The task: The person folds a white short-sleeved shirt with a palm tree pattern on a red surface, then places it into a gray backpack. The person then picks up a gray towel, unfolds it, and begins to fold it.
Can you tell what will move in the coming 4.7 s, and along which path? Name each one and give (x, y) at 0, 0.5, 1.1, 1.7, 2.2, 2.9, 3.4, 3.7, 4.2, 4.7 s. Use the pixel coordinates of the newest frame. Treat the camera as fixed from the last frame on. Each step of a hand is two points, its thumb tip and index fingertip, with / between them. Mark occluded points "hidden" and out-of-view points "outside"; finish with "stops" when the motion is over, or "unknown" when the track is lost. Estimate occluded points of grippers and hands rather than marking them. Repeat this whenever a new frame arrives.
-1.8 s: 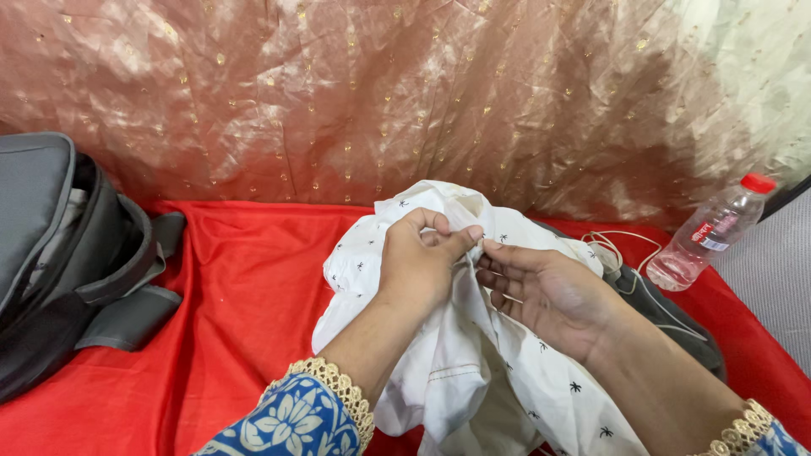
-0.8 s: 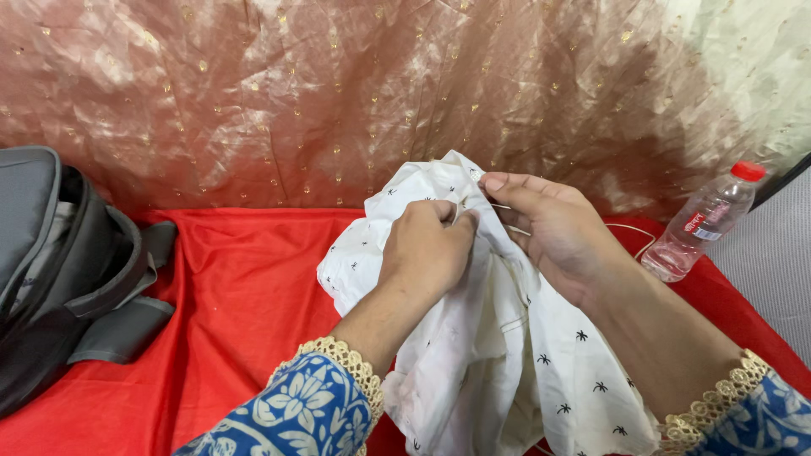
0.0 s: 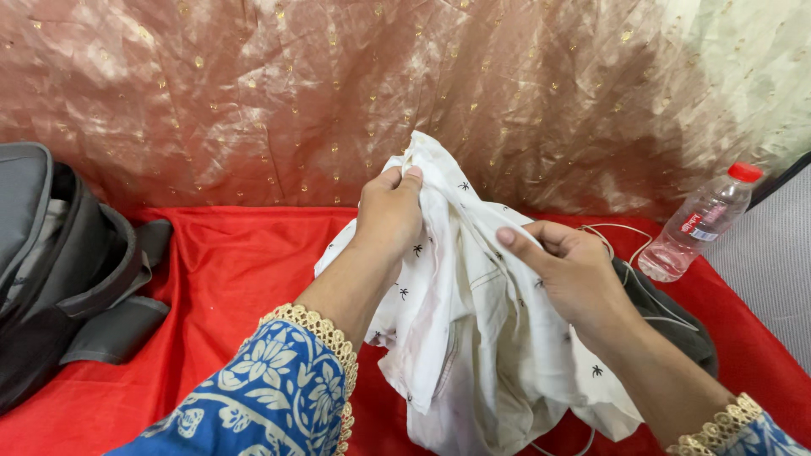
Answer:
white shirt with palm tree pattern: (469, 298) (461, 304) (467, 305) (483, 310) (478, 305) (477, 301) (474, 303) (488, 305) (492, 322) (486, 310)
left hand: (413, 168)/(430, 177) (432, 175)/(452, 185) (448, 171)/(465, 191) (499, 194)/(489, 212) (453, 184)/(456, 225) (464, 183)/(471, 199) (466, 185)/(475, 194) (491, 183)/(501, 163) (523, 229)/(516, 214) (494, 219)/(481, 200)
right hand: (507, 234)/(500, 245) (478, 236)/(487, 215) (488, 209)/(497, 200) (504, 210)/(503, 197) (479, 226)/(488, 202) (521, 195)/(525, 174) (498, 209)/(498, 198) (516, 202)/(519, 195) (531, 246)/(517, 221) (514, 219)/(523, 218)

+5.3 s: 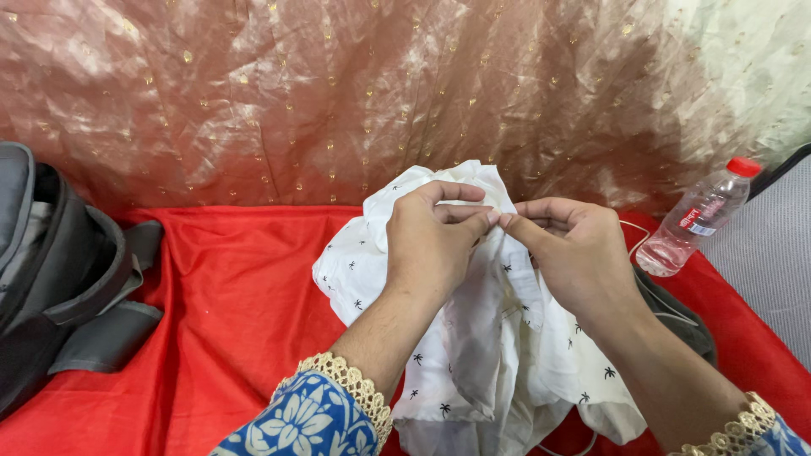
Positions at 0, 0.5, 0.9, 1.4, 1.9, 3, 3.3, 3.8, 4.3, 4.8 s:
white shirt with palm tree pattern: (482, 317) (482, 319) (485, 324) (487, 322) (475, 324) (482, 288) (457, 335) (461, 330) (467, 278) (431, 338)
left hand: (490, 213)/(480, 200) (480, 224)/(471, 210) (492, 222)/(475, 218) (484, 229)/(457, 223) (458, 192)/(437, 178) (462, 228)/(392, 162) (373, 313)/(371, 285) (424, 323)/(406, 325) (388, 244)/(447, 277) (418, 258)/(374, 219)
right hand: (506, 218)/(507, 217) (507, 216)/(492, 223) (498, 231)/(501, 230) (509, 235)/(498, 238) (477, 257)/(494, 224) (398, 380)/(394, 388) (490, 264)/(501, 233) (495, 244)/(481, 251) (377, 316)/(370, 325) (475, 262)/(500, 217)

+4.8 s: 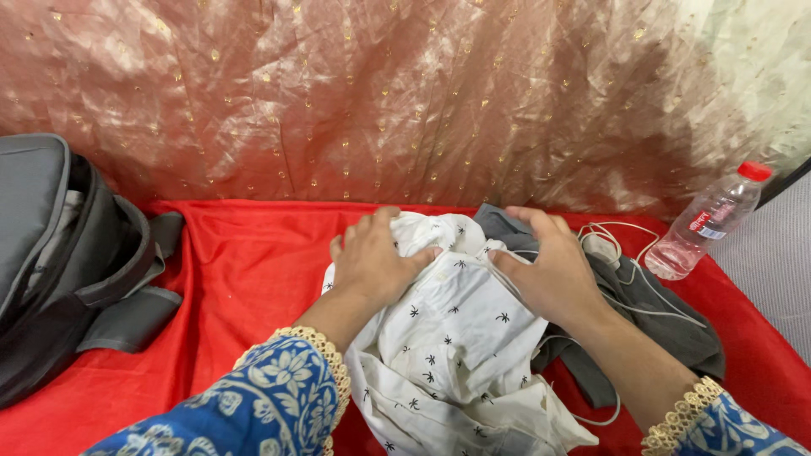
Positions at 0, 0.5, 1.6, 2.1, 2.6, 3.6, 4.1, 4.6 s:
white shirt with palm tree pattern: (444, 329) (426, 277) (421, 315) (438, 326) (418, 328) (358, 282) (316, 282) (321, 331)
left hand: (432, 251)/(390, 213) (254, 150)/(273, 140) (318, 280)/(287, 276) (398, 245)/(430, 257) (354, 228)/(384, 265) (259, 169)/(271, 180) (186, 170)/(188, 159) (309, 246)/(312, 216)
right hand: (488, 256)/(515, 212) (591, 205)/(571, 203) (525, 266)/(546, 236) (474, 174)/(440, 216) (434, 233)/(415, 249) (248, 369)/(243, 314) (116, 355)/(115, 314) (442, 311)/(489, 289)

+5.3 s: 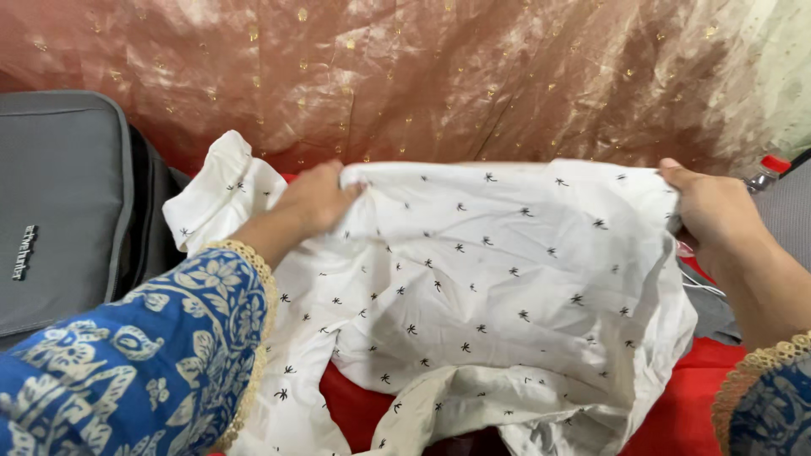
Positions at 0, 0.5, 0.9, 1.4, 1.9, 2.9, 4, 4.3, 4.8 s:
white shirt with palm tree pattern: (456, 285) (425, 289) (429, 294) (434, 287) (448, 265) (450, 273) (456, 271) (441, 260) (451, 269)
left hand: (362, 185)/(343, 182) (393, 207)/(385, 183) (382, 268)/(373, 242) (388, 259)/(375, 235) (410, 242)/(387, 219) (406, 279)/(362, 241) (435, 303)/(386, 275) (558, 376)/(524, 334) (572, 392)/(563, 378)
right hand: (666, 164)/(651, 184) (578, 233)/(593, 261) (536, 274)/(539, 298) (619, 230)/(600, 233) (575, 180)/(585, 162) (652, 193)/(655, 201) (612, 253)/(633, 244) (623, 218)/(640, 234) (691, 169)/(681, 172)

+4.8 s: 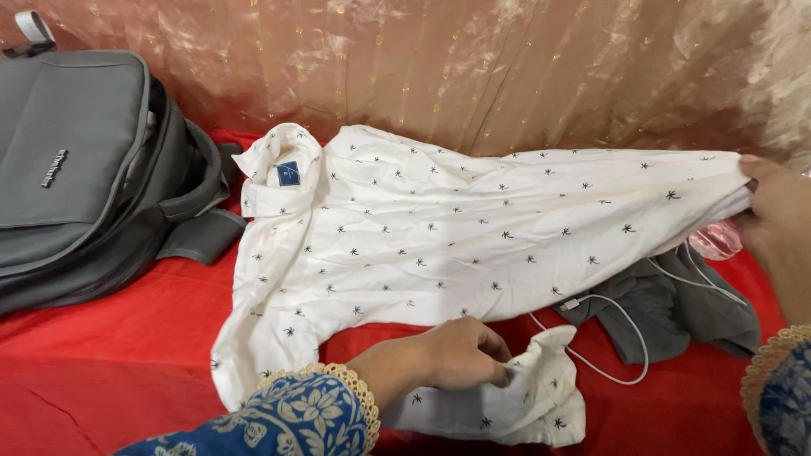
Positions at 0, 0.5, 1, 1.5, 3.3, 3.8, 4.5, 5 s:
white shirt with palm tree pattern: (424, 247) (430, 256) (432, 253) (440, 290) (410, 272) (399, 270) (397, 268) (377, 258)
left hand: (501, 379)/(504, 366) (338, 258)/(325, 216) (200, 237)/(206, 222) (174, 285)/(167, 276) unknown
right hand: (718, 166)/(709, 169) (617, 270)/(621, 272) (688, 229)/(682, 231) (707, 380)/(717, 370) (546, 302)/(556, 286) (452, 260)/(456, 243) (447, 254)/(456, 255) (422, 171)/(425, 176)

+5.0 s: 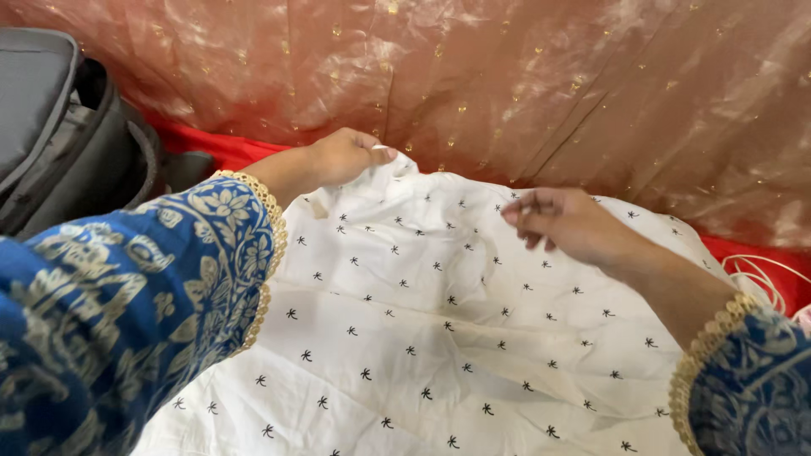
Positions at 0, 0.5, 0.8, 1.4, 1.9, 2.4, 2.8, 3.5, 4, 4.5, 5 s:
white shirt with palm tree pattern: (437, 317) (407, 305) (413, 306) (421, 305) (425, 311) (440, 307) (455, 304) (482, 337) (481, 337) (479, 335) (466, 332)
left hand: (397, 154)/(389, 170) (404, 112)/(425, 125) (413, 152)/(405, 128) (341, 149)/(339, 136) (344, 169)/(342, 162) (337, 172)/(338, 157) (326, 182)/(324, 165) (314, 153)/(378, 166) (350, 170)/(377, 170) (342, 177)/(369, 169) (430, 205)/(403, 167)
right hand: (512, 220)/(509, 223) (442, 193)/(440, 202) (450, 101)/(421, 140) (463, 169)/(465, 160) (515, 22)/(505, 60) (570, 127)/(574, 109) (675, 129)/(658, 111) (698, 271)/(699, 272) (693, 359)/(680, 335) (739, 312)/(753, 311) (559, 289)/(570, 246)

